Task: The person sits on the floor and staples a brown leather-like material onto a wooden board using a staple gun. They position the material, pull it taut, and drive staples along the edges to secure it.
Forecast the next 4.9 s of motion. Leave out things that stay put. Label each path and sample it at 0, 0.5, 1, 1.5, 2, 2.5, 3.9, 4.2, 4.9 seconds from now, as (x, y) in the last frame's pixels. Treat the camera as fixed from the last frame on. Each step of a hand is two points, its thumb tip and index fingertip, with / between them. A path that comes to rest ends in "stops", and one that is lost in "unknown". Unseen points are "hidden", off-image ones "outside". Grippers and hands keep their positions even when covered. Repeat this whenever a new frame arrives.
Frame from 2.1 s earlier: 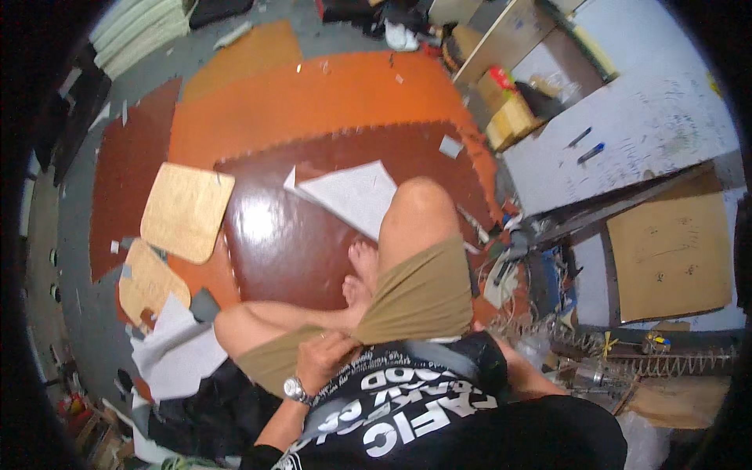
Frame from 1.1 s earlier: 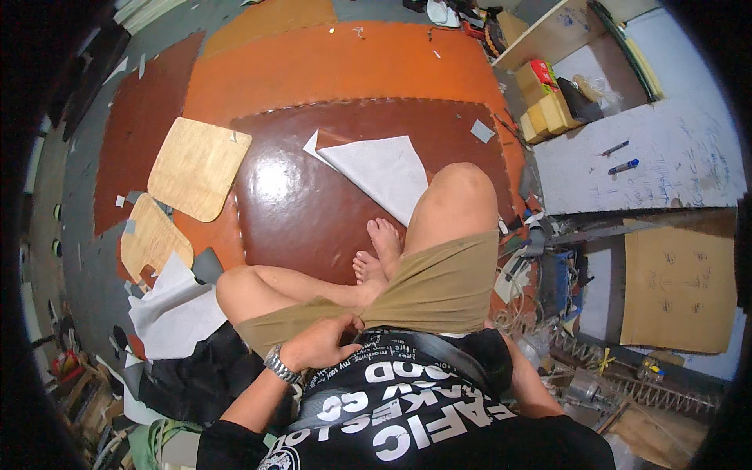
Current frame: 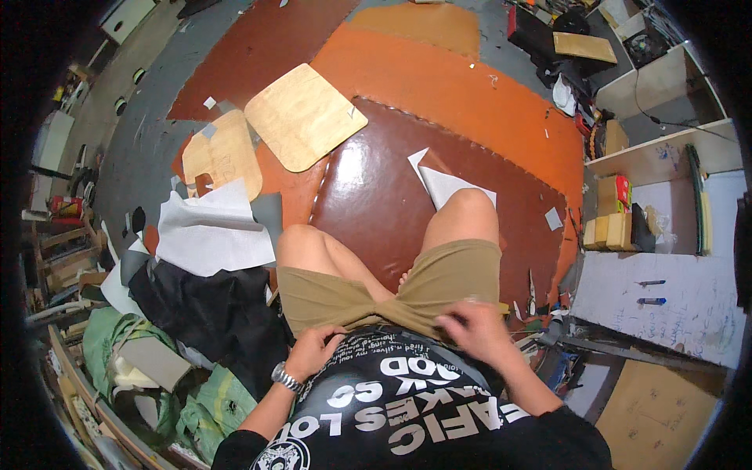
brown leather sheet with white backing: (445, 187) (445, 187) (445, 187) (445, 187) (445, 187) (445, 187) (456, 219) (450, 223) (517, 130)
left hand: (342, 340)/(341, 335) (354, 322)/(346, 320) (348, 319)/(341, 318) (367, 330)/(368, 331) (330, 346)/(324, 339) (317, 364)/(322, 357) (263, 280)/(266, 300) (271, 274)/(277, 282) (427, 249)/(432, 264)
right hand: (441, 323)/(447, 319) (383, 324)/(391, 319) (396, 331)/(400, 320) (395, 321)/(398, 311) (395, 323)/(393, 308) (396, 322)/(393, 310) (477, 242)/(492, 236) (475, 243)/(486, 244) (583, 148)/(577, 144)

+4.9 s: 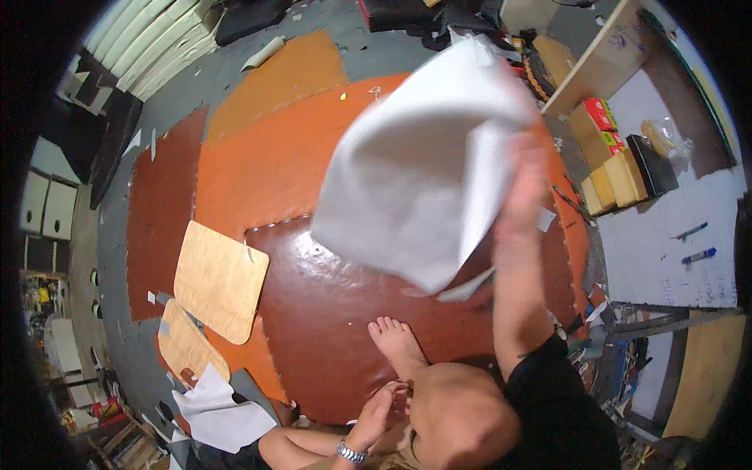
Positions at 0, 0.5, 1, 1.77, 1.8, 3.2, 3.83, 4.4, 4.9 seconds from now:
brown leather sheet with white backing: (417, 170) (409, 202) (388, 259) (375, 260) (375, 260) (372, 270) stops
large rounded plywood board: (220, 281) (220, 281) (220, 281) (220, 281) (220, 281) (220, 278) (122, 260) (366, 297) (369, 292)
left hand: (387, 388)/(406, 388) (350, 333)/(389, 338) (318, 283)/(321, 290) (324, 349)/(327, 355) (313, 343)/(317, 350) (227, 320)/(236, 329) (142, 350)/(140, 345) (272, 292)/(287, 296) (318, 350)/(327, 360)
right hand: (526, 137)/(513, 135) (413, 273)/(407, 276) (410, 361)/(426, 356) (461, 255)/(475, 242) (463, 264)/(477, 249) (476, 259)/(480, 258) (476, 259)/(479, 258) (481, 252)/(479, 256) (430, 253)/(439, 251)

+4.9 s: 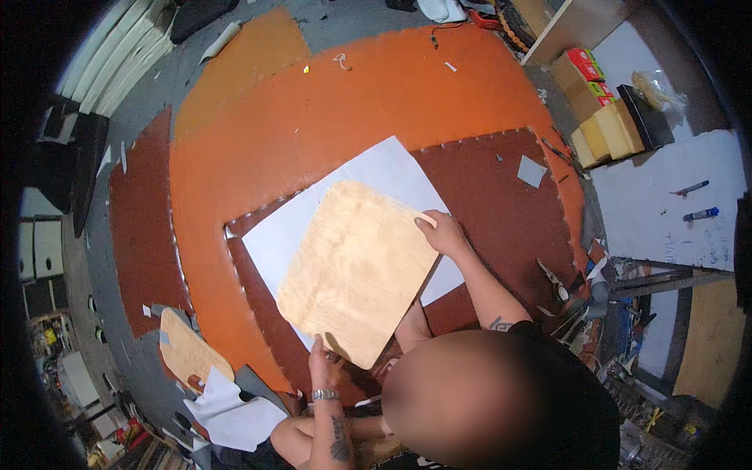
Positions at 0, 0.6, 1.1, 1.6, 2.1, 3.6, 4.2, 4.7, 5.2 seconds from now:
brown leather sheet with white backing: (382, 176) (382, 176) (368, 239) (355, 252) (355, 252) (355, 252) (355, 252) (344, 256) (362, 267)
large rounded plywood board: (356, 270) (325, 182) (259, 316) (256, 307) (254, 306) (357, 251) (359, 253) (362, 252) (362, 272)
yellow and black staple gun: hidden hidden hidden (522, 333) (522, 330) (497, 218) stops
left hand: (315, 335)/(326, 344) (279, 309)/(283, 289) (227, 362)/(226, 346) (255, 376)/(248, 360) (257, 373)/(250, 357) (310, 313)/(305, 302) (314, 320)/(296, 304) (308, 331)/(289, 332) (310, 354)/(302, 355)
right hand: (417, 221)/(427, 217) (456, 189)/(457, 180) (406, 299)/(401, 277) (390, 300)/(388, 292) (397, 309)/(394, 298) (444, 251)/(446, 235) (449, 253)/(448, 240) (465, 249)/(477, 235) (465, 266)/(474, 251)

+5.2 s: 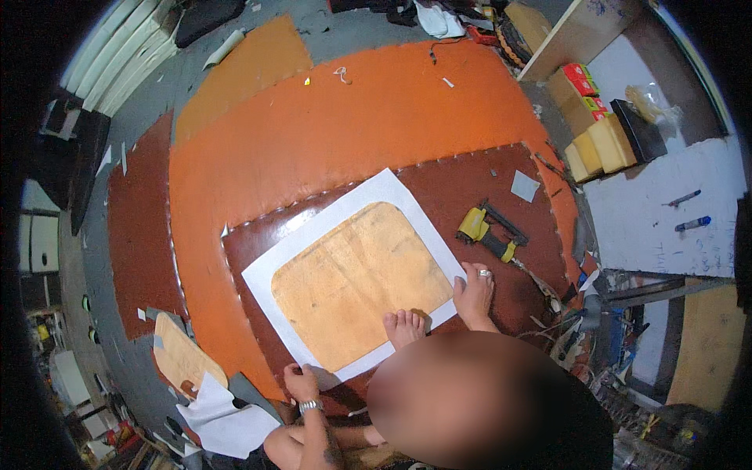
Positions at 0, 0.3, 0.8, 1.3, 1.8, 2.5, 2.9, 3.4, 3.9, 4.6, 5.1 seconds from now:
brown leather sheet with white backing: (358, 278) (358, 261) stops
large rounded plywood board: (357, 283) (353, 282) (346, 279) (361, 318) (353, 313) (366, 266) (345, 243) (339, 241) (384, 273) (406, 314) (403, 309)
yellow and black staple gun: (490, 231) (490, 231) (490, 231) (490, 231) (490, 231) (489, 227) (450, 241) (426, 238) (486, 235) stops
left hand: (304, 364)/(296, 364) (314, 346)/(304, 342) (305, 353)/(300, 347) (281, 358)/(281, 348) (289, 352)/(286, 346) (328, 315)/(311, 279) (306, 266)/(288, 259) (304, 264)/(283, 257) (340, 324)/(336, 306) (397, 381)/(392, 348) (437, 334)/(437, 302)
right hand: (458, 279)/(467, 264) (421, 272)/(437, 254) (428, 244)/(427, 256) (456, 221)/(441, 243) (451, 222)/(437, 242) (471, 251)/(488, 219) (437, 257)/(443, 253) (407, 257)/(415, 244) (486, 220)/(479, 212) (509, 244)/(469, 252) (504, 243)/(468, 253)

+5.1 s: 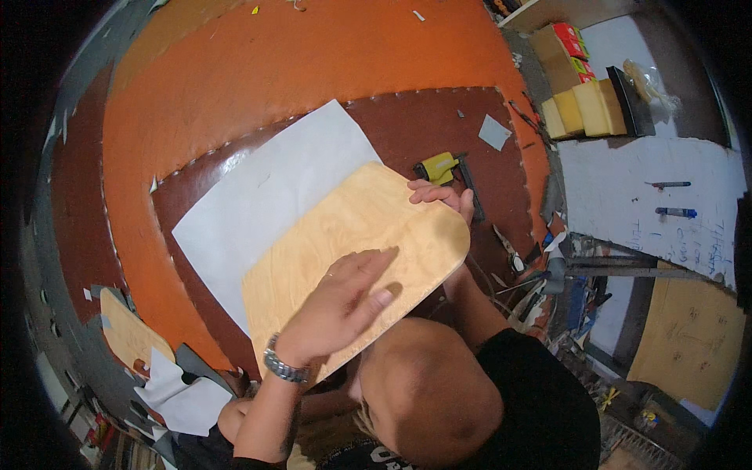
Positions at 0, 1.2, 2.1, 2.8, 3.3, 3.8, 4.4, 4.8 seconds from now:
brown leather sheet with white backing: (291, 202) (291, 202) (291, 202) (291, 202) (291, 202) (291, 202) (291, 202) (246, 250)
large rounded plywood board: (349, 264) (347, 256) (345, 264) (294, 226) (301, 230) stops
left hand: (390, 302)/(389, 260) (408, 310)/(401, 264) (231, 317)/(228, 297) (242, 291)/(236, 289) (257, 313)/(246, 299) (257, 313)/(247, 298) (256, 313)/(249, 300) (242, 313)/(237, 320)
right hand: (470, 192)/(427, 202) (468, 195)/(425, 206) (464, 194)/(420, 202) (362, 184)/(381, 164) (382, 204)/(377, 181) (382, 202)/(376, 182) (381, 199)/(376, 180) (397, 192)/(408, 173)

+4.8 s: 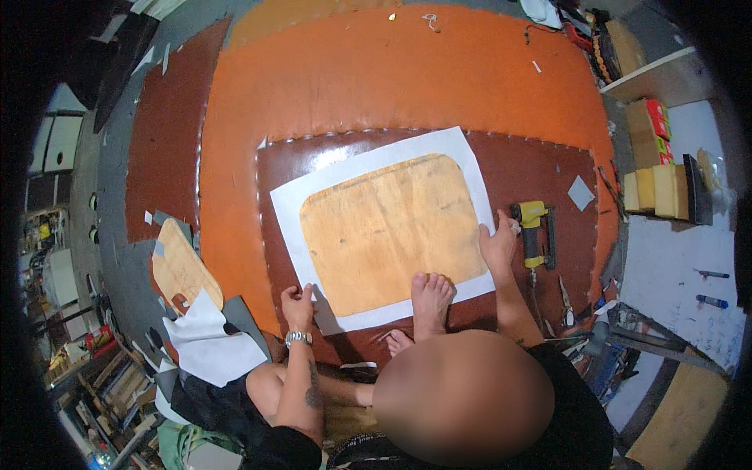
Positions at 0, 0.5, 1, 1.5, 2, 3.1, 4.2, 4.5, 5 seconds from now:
brown leather sheet with white backing: (384, 230) (396, 241) (393, 231) (380, 237) (368, 243) (347, 257) (333, 260) (322, 265) (344, 274)
large rounded plywood board: (388, 235) (385, 249) (383, 255) stops
yellow and black staple gun: (533, 231) (533, 231) (533, 231) (534, 226) (497, 204) (346, 228) (321, 224) (314, 225) (339, 254)
left hand: (309, 288)/(300, 293) (292, 284)/(280, 283) (436, 185)/(440, 173) (435, 210)/(436, 201) (434, 238)/(431, 212) (285, 218)/(276, 223) (339, 259)/(332, 241) (341, 264)/(336, 249) (331, 321)/(327, 330)
right hand: (487, 223)/(501, 209) (467, 231)/(472, 224) (450, 192)/(449, 189) (524, 244)/(550, 223) (491, 223)/(492, 217) (365, 241)/(376, 230) (328, 243)/(342, 237) (326, 245)/(339, 236) (358, 265)/(375, 255)

